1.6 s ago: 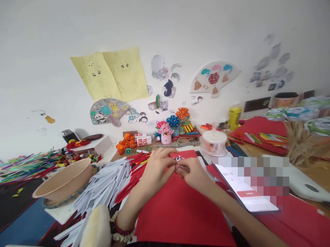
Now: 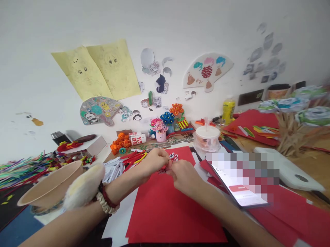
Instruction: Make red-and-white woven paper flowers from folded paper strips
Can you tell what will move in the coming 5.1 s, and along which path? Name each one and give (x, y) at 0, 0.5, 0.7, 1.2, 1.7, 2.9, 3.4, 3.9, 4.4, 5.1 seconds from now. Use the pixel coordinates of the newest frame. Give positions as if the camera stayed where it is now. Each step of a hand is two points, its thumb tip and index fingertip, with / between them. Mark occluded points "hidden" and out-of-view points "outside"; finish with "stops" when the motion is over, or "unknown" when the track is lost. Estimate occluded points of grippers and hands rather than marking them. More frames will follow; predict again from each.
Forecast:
bundle of red and white folded paper strips: (170, 165) (169, 166) (170, 166) (172, 167) (170, 180) (165, 180) (168, 177) (166, 176) (167, 175) (167, 173)
black elastic band: (168, 163) (167, 163) (168, 164) (170, 167) (169, 182) (167, 178) (165, 176) stops
left hand: (166, 166)/(170, 170) (164, 169)/(169, 174) (159, 174)/(167, 179) (155, 172)/(164, 178) (148, 178)/(161, 191) (162, 173)/(167, 178) (163, 182)/(170, 184) (149, 189)/(163, 189) (141, 183)/(171, 187) (138, 188)/(166, 184)
right hand: (173, 173)/(171, 175) (177, 168)/(171, 171) (178, 168)/(172, 173) (176, 171)/(174, 177) (175, 180)/(169, 190) unknown

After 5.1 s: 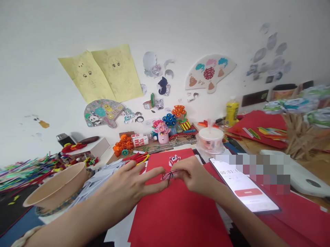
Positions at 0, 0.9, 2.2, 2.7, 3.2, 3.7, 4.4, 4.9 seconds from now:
bundle of red and white folded paper strips: (170, 176) (175, 167) (173, 165) (171, 171) (169, 170) (169, 174) (168, 186) (172, 191)
black elastic band: (169, 176) (174, 167) (168, 164) (166, 170) (160, 169) (164, 173) (159, 177) (163, 181)
left hand: (141, 190)/(169, 186) (163, 193)/(177, 172) (158, 171)/(159, 171) (165, 168)/(159, 184) (158, 163)/(154, 180) (164, 168)/(157, 182) (161, 170)/(152, 183) (164, 176)/(158, 186)
right hand: (178, 174)/(176, 182) (173, 168)/(174, 177) (168, 166)/(173, 175) (162, 175)/(167, 180) (163, 175)/(170, 181) (166, 175)/(164, 173) (163, 178)/(164, 179) (165, 179)/(166, 182)

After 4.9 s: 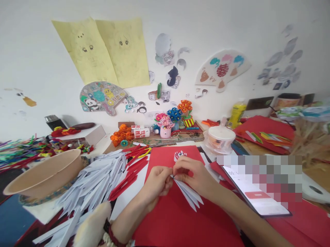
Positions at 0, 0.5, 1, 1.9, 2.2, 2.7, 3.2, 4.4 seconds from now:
bundle of red and white folded paper strips: (183, 188) (185, 192) (177, 182) (178, 174) (177, 171) (178, 168) (176, 171) (174, 172)
black elastic band: (173, 177) (175, 181) (170, 173) (173, 170) (173, 168) (175, 164) (174, 164) (172, 163)
left hand: (174, 172)/(167, 182) (174, 176)/(171, 185) (169, 166)/(163, 178) (170, 165)/(163, 180) (167, 163)/(166, 176) (169, 164)/(169, 166) (168, 168)/(171, 165) (164, 170)/(168, 165)
right hand: (174, 175)/(176, 179) (183, 178)/(181, 183) (185, 178)/(182, 182) (175, 169)/(175, 166) (175, 170)/(174, 172) (175, 168)/(174, 172) (174, 169)/(176, 180) (172, 174)/(171, 180)

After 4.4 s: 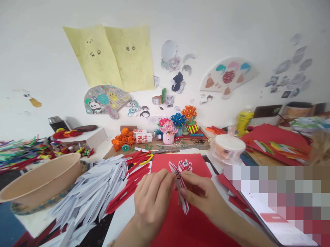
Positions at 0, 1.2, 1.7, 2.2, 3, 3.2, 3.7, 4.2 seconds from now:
bundle of red and white folded paper strips: (180, 186) (182, 180) (183, 178) (178, 174) (179, 176) (181, 180) (187, 181) (180, 177)
black elastic band: (178, 176) (175, 176) (174, 172) (174, 171) (171, 173) (174, 175) (180, 174) (178, 173)
left hand: (169, 182)/(174, 178) (177, 186)/(180, 194) (169, 174)/(171, 175) (169, 175)/(171, 177) (169, 169)/(168, 167) (169, 172)/(170, 168) (170, 176)/(174, 175) (171, 177)/(177, 176)
right hand: (178, 188)/(177, 196) (181, 183)/(168, 175) (187, 180)/(180, 177) (191, 185)/(182, 173) (182, 181)/(177, 171) (178, 184)/(179, 195) (189, 184)/(181, 185) (189, 188)/(183, 195)

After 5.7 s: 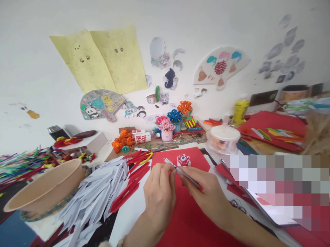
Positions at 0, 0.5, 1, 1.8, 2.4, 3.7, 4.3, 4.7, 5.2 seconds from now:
bundle of red and white folded paper strips: (181, 174) (181, 171) (176, 171) (179, 168) (180, 170) (179, 170) (181, 170) (183, 170) (177, 163)
black elastic band: (176, 169) (175, 168) (177, 168) (179, 168) (180, 171) (179, 171) (182, 172) (183, 171) (177, 163)
left hand: (171, 172)/(175, 174) (168, 166)/(169, 164) (173, 176)/(177, 174) (177, 177)/(178, 183) (179, 181)/(177, 190) (176, 184)/(179, 192) (179, 184)/(182, 193) (181, 185)/(184, 193) (172, 167)/(170, 181)
right hand: (181, 175)/(179, 184) (181, 173)/(177, 176) (182, 171)/(174, 171) (184, 172)/(184, 177) (185, 177)/(185, 183) (180, 171)/(182, 178) (187, 174)/(186, 178) (189, 171)/(188, 175) (184, 166)/(184, 169)

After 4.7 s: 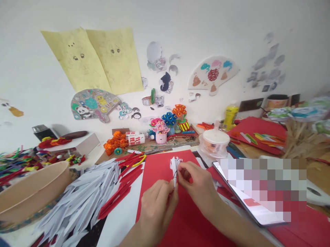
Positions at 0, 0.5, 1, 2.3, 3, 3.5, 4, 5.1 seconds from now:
bundle of red and white folded paper strips: (175, 174) (170, 166) (173, 164) (173, 166) (168, 166) (149, 157) (162, 164) (161, 168)
black elastic band: (175, 174) (169, 167) (173, 166) (173, 167) (168, 167) (147, 160) (160, 167) hidden
left hand: (172, 188)/(175, 197) (164, 171)/(162, 185) (170, 170)/(169, 183) (172, 175)/(169, 187) (169, 173)/(166, 186) (149, 166)/(145, 176) (153, 172)/(155, 178) (161, 189)/(160, 193)
right hand: (182, 174)/(180, 178) (176, 169)/(176, 172) (178, 170)/(175, 171) (178, 170)/(177, 171) (172, 169)/(173, 175) (155, 161)/(156, 164) (159, 159)/(160, 167) (154, 169)/(168, 182)

